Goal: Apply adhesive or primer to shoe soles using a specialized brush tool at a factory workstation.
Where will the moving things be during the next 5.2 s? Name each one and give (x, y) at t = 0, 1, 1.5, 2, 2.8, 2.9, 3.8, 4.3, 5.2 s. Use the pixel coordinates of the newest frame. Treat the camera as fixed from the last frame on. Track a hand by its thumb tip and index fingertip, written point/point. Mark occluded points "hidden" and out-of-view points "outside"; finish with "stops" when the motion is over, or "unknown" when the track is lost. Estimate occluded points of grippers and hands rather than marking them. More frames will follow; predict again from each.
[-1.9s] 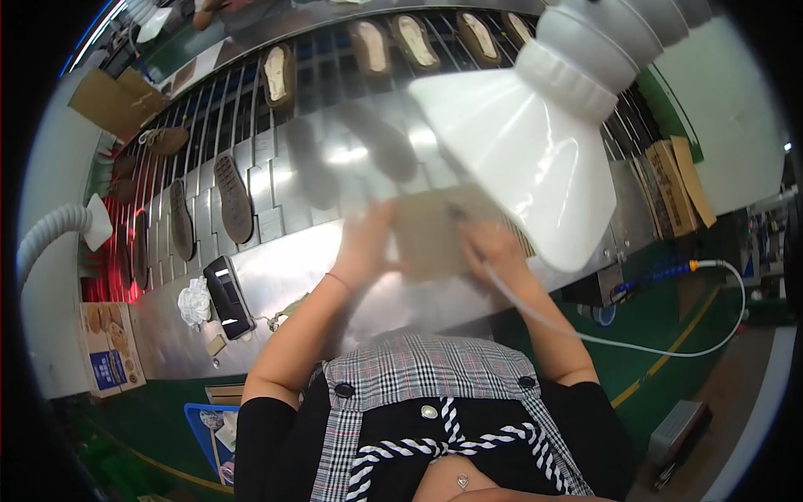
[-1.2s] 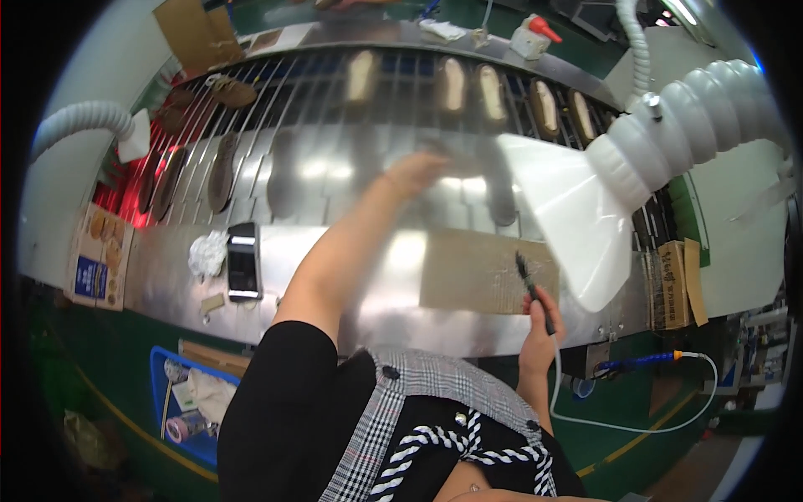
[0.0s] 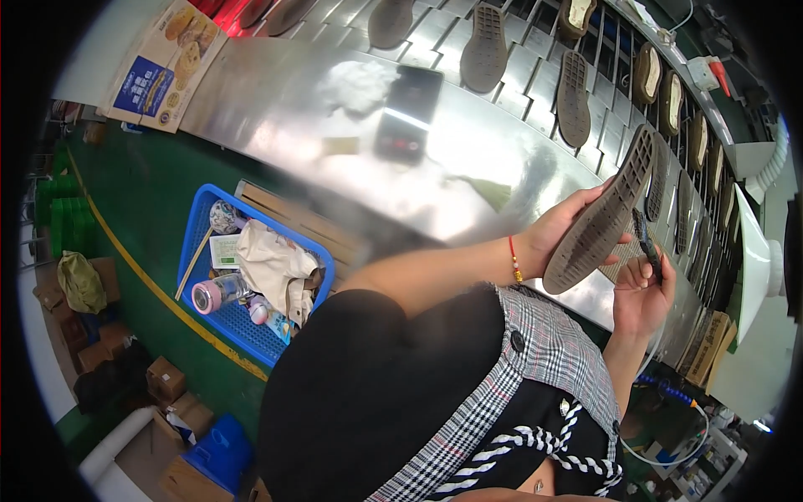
black glue brush with hose: (647, 245) (633, 247) (668, 267) (659, 314) (632, 306) (617, 336) (651, 325) (654, 316) (664, 305)
brown rubber shoe sole: (604, 213) (607, 207) (653, 204) (647, 176) (620, 145) (622, 161) (638, 221) (639, 222) (628, 230)
left hand: (592, 186)/(623, 200) (591, 181)/(622, 194) (609, 175)/(643, 195) (612, 164)/(637, 157) (584, 99)/(630, 111) (589, 105)/(637, 124) (613, 151)/(646, 200) (595, 144)/(657, 206) (582, 134)/(654, 203)
right hand: (667, 258)/(653, 245) (664, 266)/(648, 246) (680, 281)/(675, 264) (640, 318)/(670, 309) (622, 328)/(637, 309) (614, 343)/(631, 327) (646, 344)/(657, 322) (654, 343)/(660, 318) (662, 342)/(667, 316)

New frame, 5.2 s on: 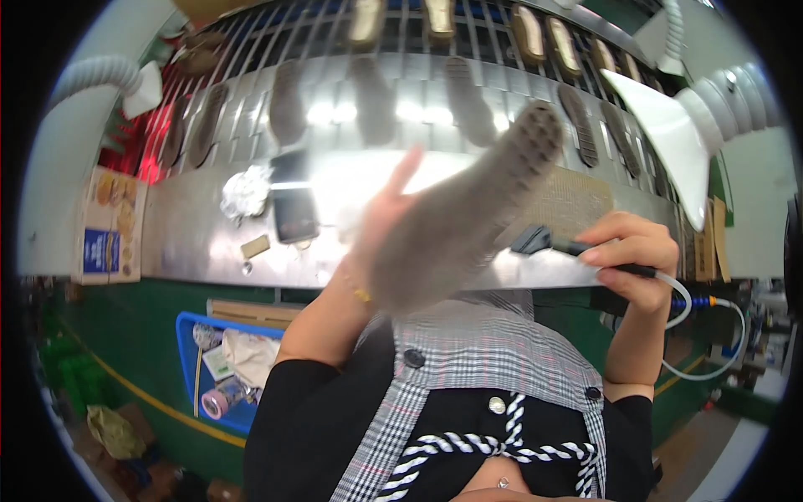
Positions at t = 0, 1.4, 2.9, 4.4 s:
black glue brush with hose: (580, 251) (528, 221) (522, 289) (575, 275)
brown rubber shoe sole: (462, 213) (471, 198) (431, 133) (479, 182)
left hand: (411, 146)/(504, 164) (468, 176)/(507, 192) (379, 124)/(425, 90) (430, 146)/(502, 154)
right hand: (599, 288)/(587, 261) (527, 226)/(528, 209) (524, 294)/(522, 269) (599, 307)/(585, 293)

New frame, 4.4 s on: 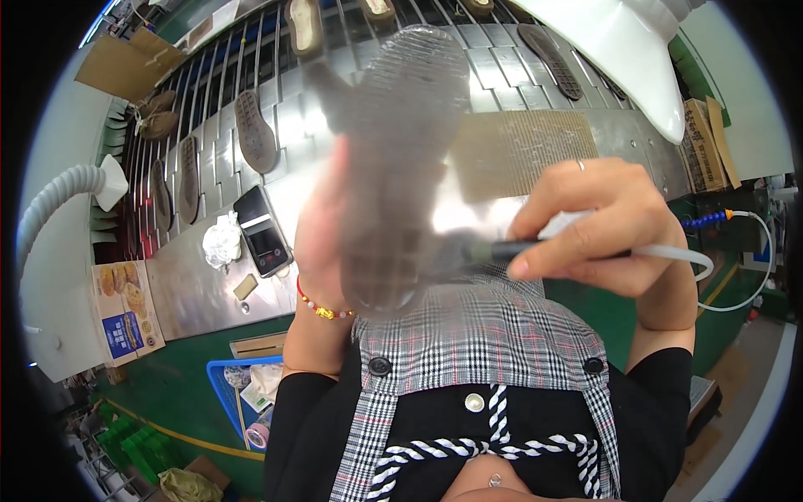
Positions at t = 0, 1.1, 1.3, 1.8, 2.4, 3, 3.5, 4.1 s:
black glue brush with hose: (514, 251) (564, 159) (578, 152) (628, 144) (611, 166) (578, 164) (445, 241) (407, 332)
brown rubber shoe sole: (397, 169) (418, 174) (432, 169) (463, 168) (520, 70) stops
brown rubber shoe sole: (413, 72) (413, 72) (413, 72) hidden hidden (373, 79) (363, 125) (278, 148)
left hand: (338, 150)/(414, 129) (342, 160)/(416, 146) (357, 159)/(427, 151) (416, 131)/(472, 137) (409, 79)/(395, 81) (349, 77)/(379, 65) (327, 178)/(380, 121) (258, 203)/(291, 128)
right hand: (559, 282)/(531, 271) (582, 202)/(571, 184) (591, 185)/(583, 167) (611, 156)/(604, 138) (615, 176)/(612, 159) (599, 169)/(582, 159) (446, 254)/(443, 218) (405, 323)/(382, 300)

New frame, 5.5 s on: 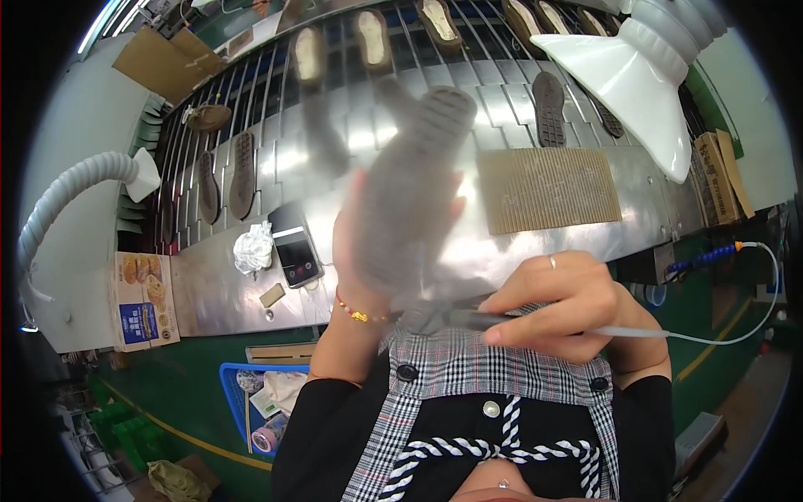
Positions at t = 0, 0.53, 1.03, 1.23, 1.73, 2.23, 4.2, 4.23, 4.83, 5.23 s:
black glue brush with hose: (496, 323) (536, 249) (564, 244) (585, 223) (500, 225) (472, 317) (523, 300) (528, 303) (560, 271) (540, 249)
brown rubber shoe sole: (409, 198) (425, 204) (434, 207) (411, 216) (413, 195) (345, 177) (424, 207) (425, 211) (429, 217) (426, 191)
left hand: (361, 173)/(422, 154) (348, 182)/(421, 171) (344, 197)/(411, 191) (340, 208)/(398, 195) (384, 175)/(414, 145) (340, 185)/(351, 127) (361, 166)/(449, 158) (360, 167)/(450, 158) (351, 173)/(418, 178) (349, 170)/(446, 161)
right hand: (520, 342)/(496, 338) (555, 300)/(537, 289) (583, 270)/(570, 255) (599, 268)/(591, 247) (507, 234)/(495, 208) (472, 309)/(461, 283) (552, 327)/(534, 325) (553, 319)/(535, 316) (581, 291)/(570, 280) (573, 249)/(557, 236)

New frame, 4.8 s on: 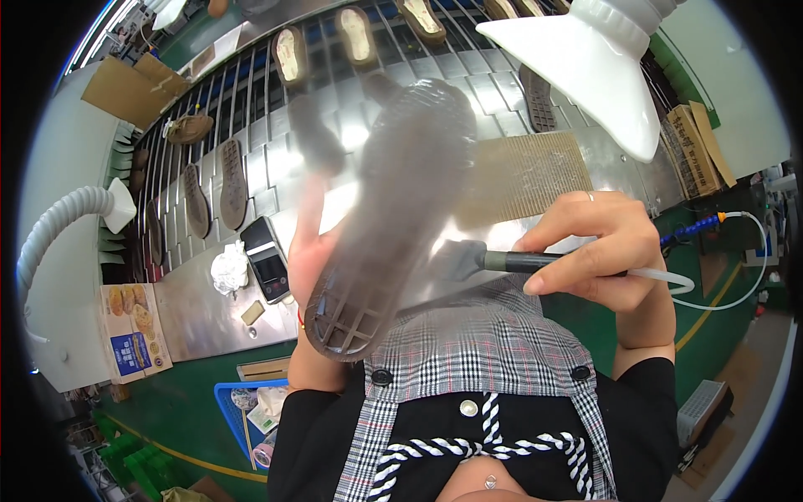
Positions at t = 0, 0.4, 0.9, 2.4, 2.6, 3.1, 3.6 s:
black glue brush with hose: (527, 262) (502, 243) (441, 247) (415, 291) (421, 305) (357, 285) (411, 192)
brown rubber shoe sole: (393, 220) (384, 194) (371, 189) (299, 177) (294, 169) (256, 171) (316, 217)
left hand: (309, 185)/(379, 181) (307, 182)/(399, 162) (295, 201)/(374, 167) (229, 199)/(289, 148) (234, 197)/(290, 143) (223, 219)/(252, 160) (251, 209)/(303, 174)
right hand: (552, 281)/(539, 271) (536, 239)/(519, 228) (463, 250)/(444, 245) (443, 323)/(419, 308) (435, 321)/(418, 300) (348, 300)/(336, 279) (450, 212)/(433, 194)

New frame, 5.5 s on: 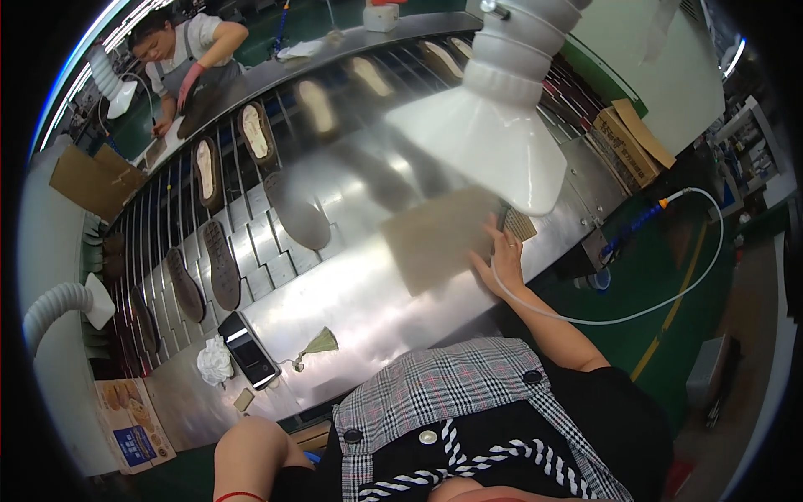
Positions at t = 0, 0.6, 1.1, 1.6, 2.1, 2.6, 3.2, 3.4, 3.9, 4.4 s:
black glue brush with hose: (498, 228) (528, 219) (402, 171) (390, 211) (360, 321) (323, 357) (347, 398) (347, 393) (362, 395) (375, 348)
brown rubber shoe sole: (376, 178) (376, 178) (374, 171) (347, 193) (296, 275) (230, 304) (231, 313) (235, 311) (267, 304) (293, 297)
right hand: (474, 258)/(488, 227) (505, 259)/(515, 226) (389, 200)/(394, 162) (360, 242)/(378, 184) (371, 342)/(341, 315) (348, 392)/(318, 371) (360, 391)/(331, 377) (365, 391)/(336, 377) (382, 388)/(349, 387) (396, 357)/(360, 357)

